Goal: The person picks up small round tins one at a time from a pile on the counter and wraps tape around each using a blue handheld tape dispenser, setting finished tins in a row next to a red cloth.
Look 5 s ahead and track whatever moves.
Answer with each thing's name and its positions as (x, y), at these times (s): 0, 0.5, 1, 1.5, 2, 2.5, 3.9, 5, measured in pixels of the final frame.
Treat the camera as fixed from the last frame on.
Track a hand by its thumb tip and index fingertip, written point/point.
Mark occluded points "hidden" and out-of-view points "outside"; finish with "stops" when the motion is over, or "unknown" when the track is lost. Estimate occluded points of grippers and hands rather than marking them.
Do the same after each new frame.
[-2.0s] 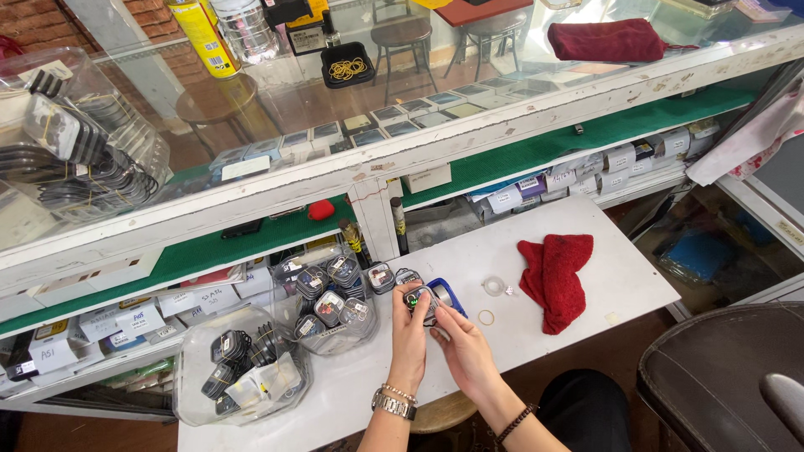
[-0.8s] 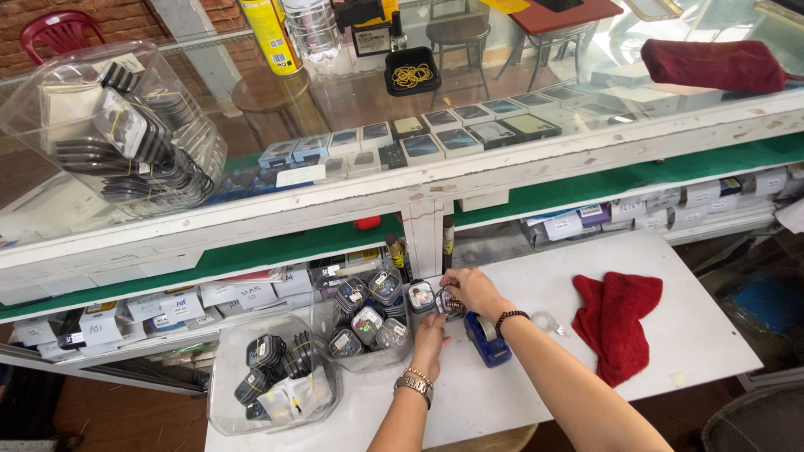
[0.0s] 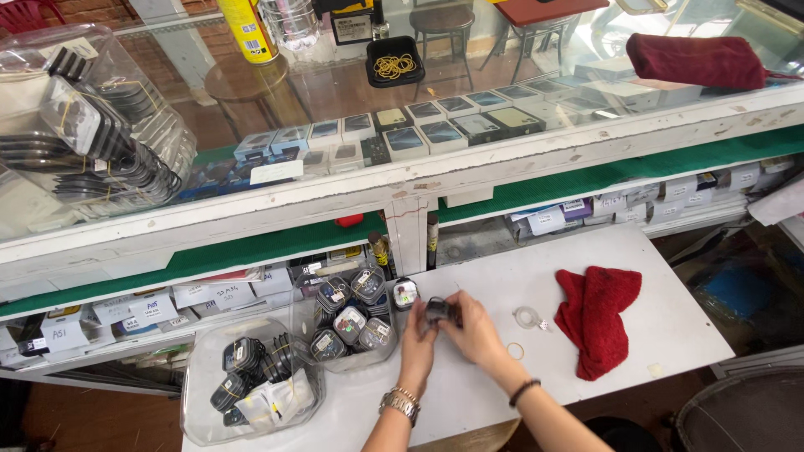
stack of small tins: (438, 311) (436, 353) (433, 341) (432, 337) (447, 334) (450, 344) (434, 326) (427, 323)
left hand: (437, 323)/(420, 291) (430, 358)/(421, 324) (434, 339)/(439, 319) (427, 334)/(435, 317) (436, 336)/(440, 332) (446, 346)/(453, 343) (426, 327)/(429, 318) (420, 314)/(418, 301)
right hand: (440, 320)/(448, 301) (441, 362)/(440, 329) (429, 366)/(442, 336) (444, 357)/(443, 337) (449, 340)/(451, 334) (506, 332)/(518, 329) (468, 326)/(463, 322) (438, 328)/(436, 306)

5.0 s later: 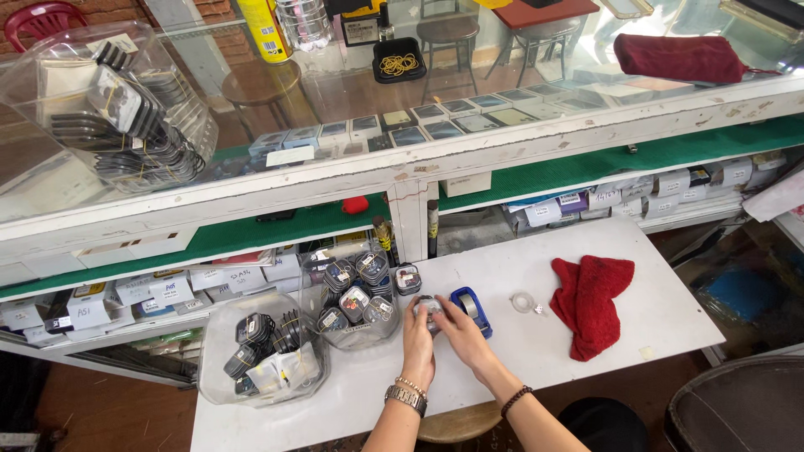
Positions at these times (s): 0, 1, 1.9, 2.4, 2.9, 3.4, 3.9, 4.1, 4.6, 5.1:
stack of small tins: (428, 310) (438, 275) stops
stack of small tins: hidden (355, 283) (393, 297) (433, 313) (432, 340) (428, 338) (419, 342) stops
yellow rubber band: hidden hidden hidden hidden (490, 342) (505, 331) hidden hidden hidden hidden
left hand: (421, 301)/(420, 289) (371, 269)/(359, 272) (381, 280)/(394, 282) (426, 287)/(436, 298) (443, 319)/(428, 322) (435, 319)/(415, 308) (474, 339)/(467, 327) (473, 339)/(465, 330) (472, 339)/(464, 332) (471, 338)/(462, 321)
right hand: (438, 314)/(438, 295) (427, 265)/(441, 251) (408, 286)/(409, 279) (462, 349)/(467, 342) (489, 331)/(488, 336) (498, 311)/(506, 305) (470, 312)/(475, 319) (470, 311)/(474, 321) (477, 322)/(480, 332) (487, 325)/(487, 328)

